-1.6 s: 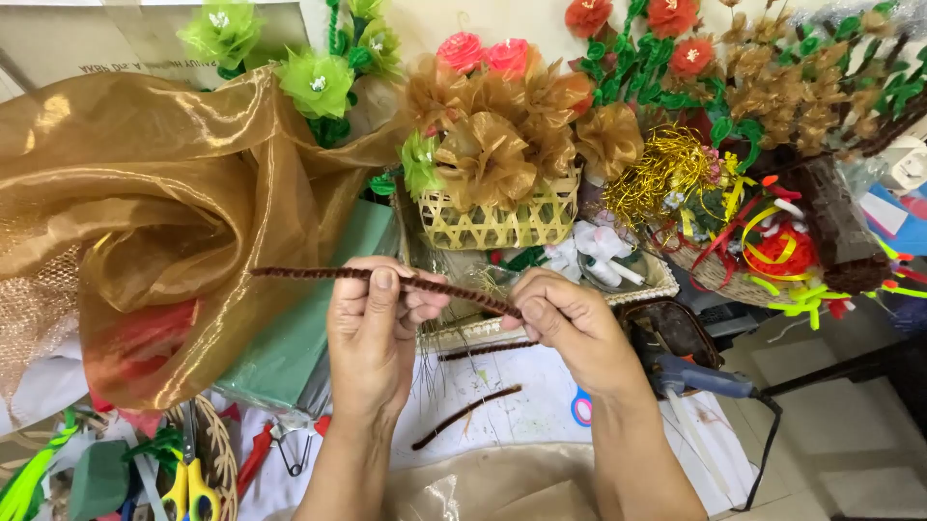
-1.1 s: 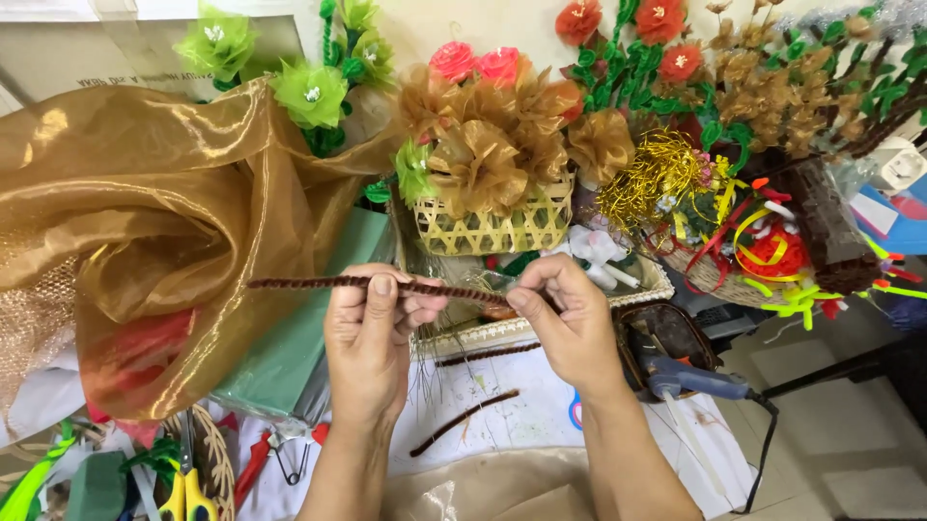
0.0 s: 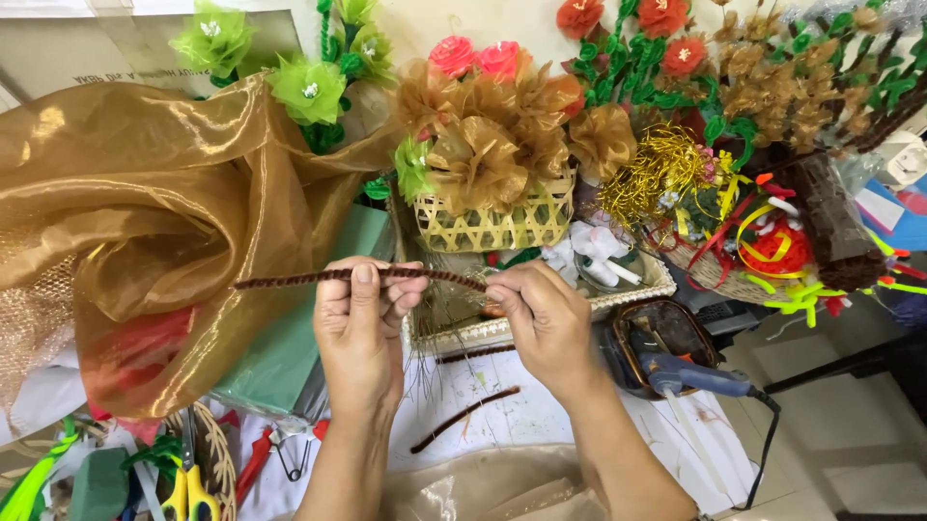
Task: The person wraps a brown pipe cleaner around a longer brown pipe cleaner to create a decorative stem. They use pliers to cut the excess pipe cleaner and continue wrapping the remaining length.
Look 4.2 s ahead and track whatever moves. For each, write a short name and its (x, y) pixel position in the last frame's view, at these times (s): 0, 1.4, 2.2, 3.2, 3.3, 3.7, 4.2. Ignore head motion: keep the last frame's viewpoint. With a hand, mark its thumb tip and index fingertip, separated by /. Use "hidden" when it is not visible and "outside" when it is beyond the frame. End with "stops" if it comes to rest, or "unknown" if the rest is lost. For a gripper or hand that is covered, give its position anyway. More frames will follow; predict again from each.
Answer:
long twisted brown pipe cleaner stem: (371, 272) (421, 277) (434, 282) (393, 290) (388, 289) (406, 271) (409, 283)
left hand: (357, 269)/(376, 269) (387, 258)/(429, 255) (359, 258)/(433, 247) (493, 318)/(496, 319) (486, 306)/(487, 310) (487, 313)/(489, 314) (498, 312)/(505, 312)
right hand: (492, 281)/(482, 283) (506, 315)/(514, 329) (515, 313)/(513, 329) (517, 319)/(500, 330) (518, 315)/(501, 318) (492, 328)/(501, 321) (501, 330)/(511, 322)

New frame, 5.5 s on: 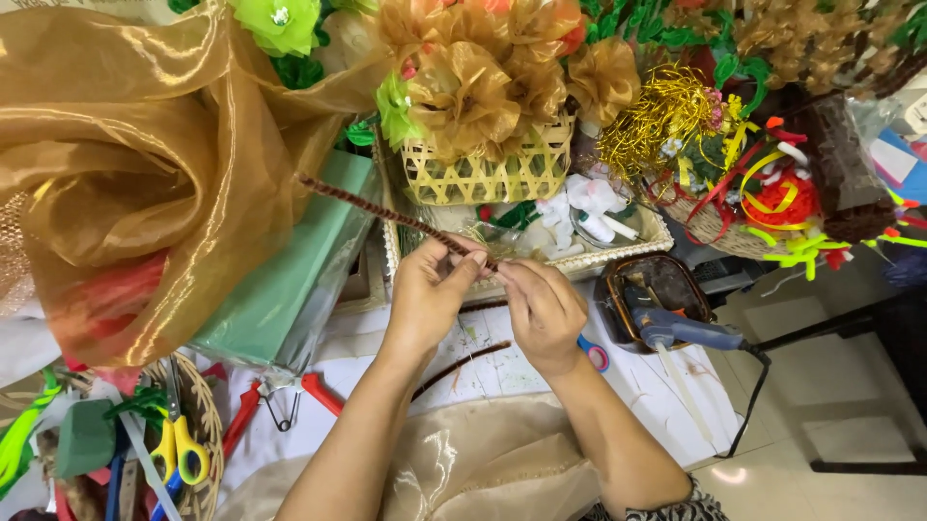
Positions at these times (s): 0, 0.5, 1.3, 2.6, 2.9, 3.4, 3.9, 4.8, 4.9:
long twisted brown pipe cleaner stem: (400, 219) (427, 254) (412, 220) (405, 225) (403, 225) (412, 227) (415, 221) (301, 229) (280, 224)
left hand: (481, 257)/(487, 249) (489, 259)/(498, 254) (431, 223)/(460, 223) (391, 213)/(425, 215) (367, 209)/(408, 207) (381, 211)/(417, 210) (393, 213)/(423, 205) (404, 231)/(434, 230) (382, 228)/(415, 226)
right hand: (503, 269)/(500, 265) (505, 265)/(502, 262) (507, 261)/(507, 265) (503, 264)/(504, 264) (503, 265)/(503, 265) (511, 261)/(511, 261) (513, 258)/(513, 259) (501, 296)/(500, 294) (491, 342)/(484, 338)

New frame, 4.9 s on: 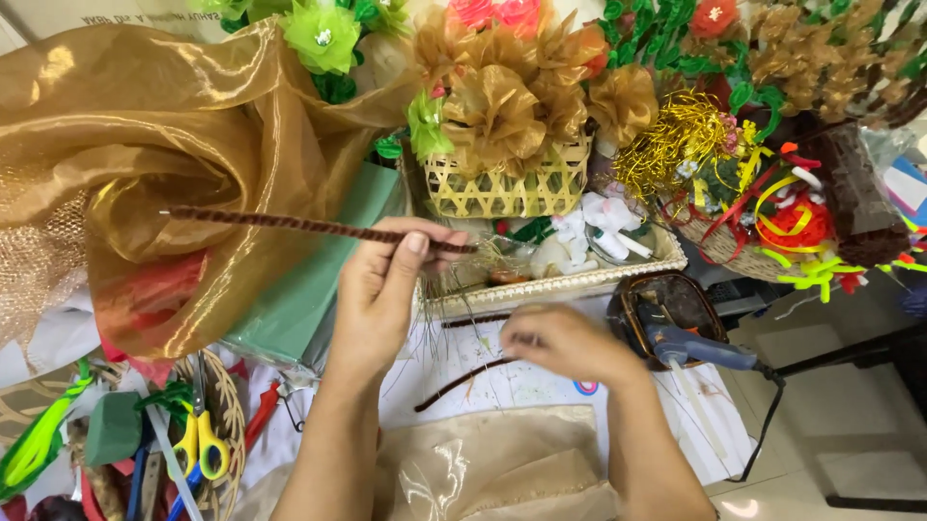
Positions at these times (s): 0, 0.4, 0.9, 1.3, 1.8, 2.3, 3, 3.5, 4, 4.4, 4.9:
long twisted brown pipe cleaner stem: (322, 227) (338, 220) (340, 214) (367, 216) (359, 204) (389, 208) (362, 214) (359, 205) (373, 199) (380, 186) (365, 198)
short curved brown pipe cleaner: (466, 376) (476, 364) (579, 239) (510, 273) (501, 274) (513, 282) (516, 321) (511, 303) (519, 302) (512, 298) (512, 324)
left hand: (416, 234)/(446, 233) (410, 228)/(442, 231) (390, 223)/(429, 225) (422, 231)/(457, 238) (472, 258)/(481, 259) (489, 277)/(490, 266) (491, 257)/(487, 248) (488, 262)/(483, 254) (511, 272)/(511, 262) (500, 264)/(502, 256) (486, 257)/(488, 246)
right hand: (509, 351)/(501, 347) (491, 361)/(490, 361) (585, 264)/(569, 247) (542, 269)/(500, 261) (525, 281)/(505, 290) (522, 279)/(505, 292) (502, 285)/(485, 299) (501, 289)/(490, 290) (526, 263)/(499, 265) (515, 275)/(509, 265) (515, 273)/(511, 259)

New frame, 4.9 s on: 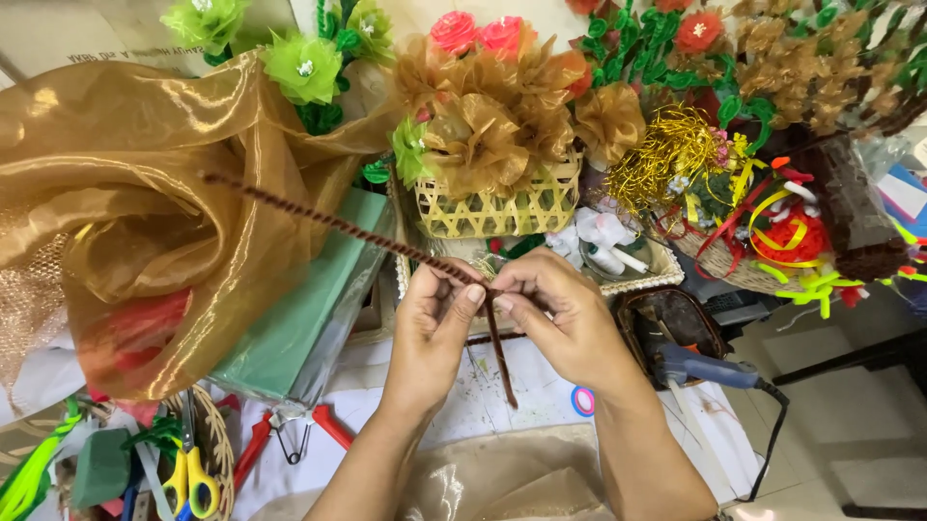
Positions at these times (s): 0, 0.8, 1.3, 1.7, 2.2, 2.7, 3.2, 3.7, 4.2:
long twisted brown pipe cleaner stem: (348, 229) (341, 251) (343, 258) (337, 253) (344, 258) (337, 272) (343, 246) (333, 256) (349, 257)
short curved brown pipe cleaner: (500, 352) (511, 376) (519, 368) (527, 332) (538, 373) (554, 365) (546, 367) (560, 354) (562, 358)
right hand: (502, 299)/(497, 285) (504, 288)/(482, 291) (496, 284)/(482, 285) (484, 297)/(481, 286) (482, 298)/(479, 304) (486, 286)/(480, 297) (486, 297)/(480, 309) (484, 291)/(474, 296) (492, 293)/(483, 299)

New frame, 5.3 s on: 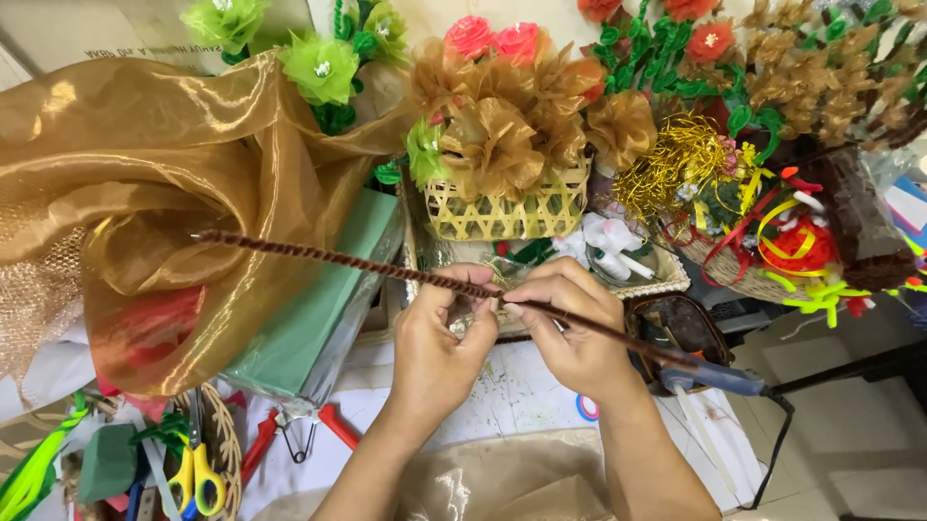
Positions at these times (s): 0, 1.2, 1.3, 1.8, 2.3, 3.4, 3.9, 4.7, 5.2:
long twisted brown pipe cleaner stem: (350, 262) (374, 222) (358, 244) (340, 272) (337, 261) (340, 281) (326, 261) (335, 269) (351, 258)
short curved brown pipe cleaner: (600, 329) (622, 272) (619, 285) (555, 236) (541, 297) (533, 231) (524, 352) (595, 272) (556, 241)
left hand: (488, 306)/(489, 276) (492, 297)/(497, 275) (497, 302)/(499, 285) (502, 305)/(513, 300) (493, 300)/(504, 297) (507, 305)/(525, 306) (484, 294)/(500, 292) (484, 284)/(501, 283) (500, 297)/(516, 293)
right hand: (512, 297)/(508, 300) (532, 279)/(528, 277) (526, 283)/(519, 286) (526, 291)/(530, 293) (527, 300)/(512, 293) (528, 287)/(552, 287) (546, 292)/(511, 305) (528, 286)/(511, 293) (529, 280)/(548, 284)

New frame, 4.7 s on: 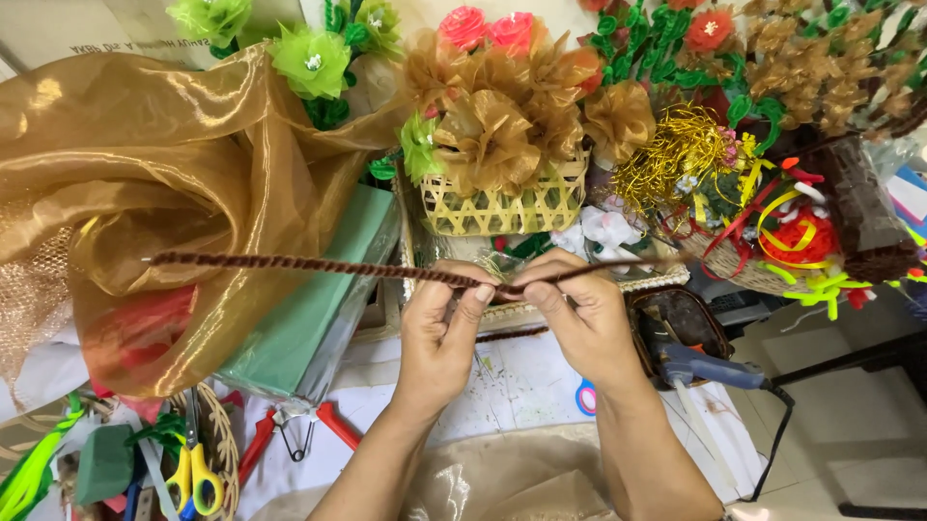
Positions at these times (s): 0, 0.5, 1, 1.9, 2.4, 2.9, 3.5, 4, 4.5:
long twisted brown pipe cleaner stem: (330, 266) (346, 254) (328, 244) (321, 280) (322, 264) (313, 268) (317, 286) (333, 263) (307, 282)
short curved brown pipe cleaner: (594, 266) (554, 235) (529, 334) (583, 238) (527, 297) (516, 333) (581, 242) (529, 298) (520, 301)
left hand: (481, 280)/(499, 278) (498, 292)/(514, 289) (463, 275)/(476, 272) (479, 287)/(499, 287) (476, 285)/(491, 282) (466, 280)/(476, 278) (484, 292)/(501, 292) (479, 288)/(491, 284) (460, 280)/(470, 276)
right hand: (526, 281)/(509, 289) (527, 275)/(546, 279) (540, 287)/(510, 298) (535, 280)/(525, 305) (531, 275)/(517, 288) (517, 306)/(510, 295) (539, 278)/(530, 290) (523, 281)/(525, 285) (520, 321)/(503, 283)

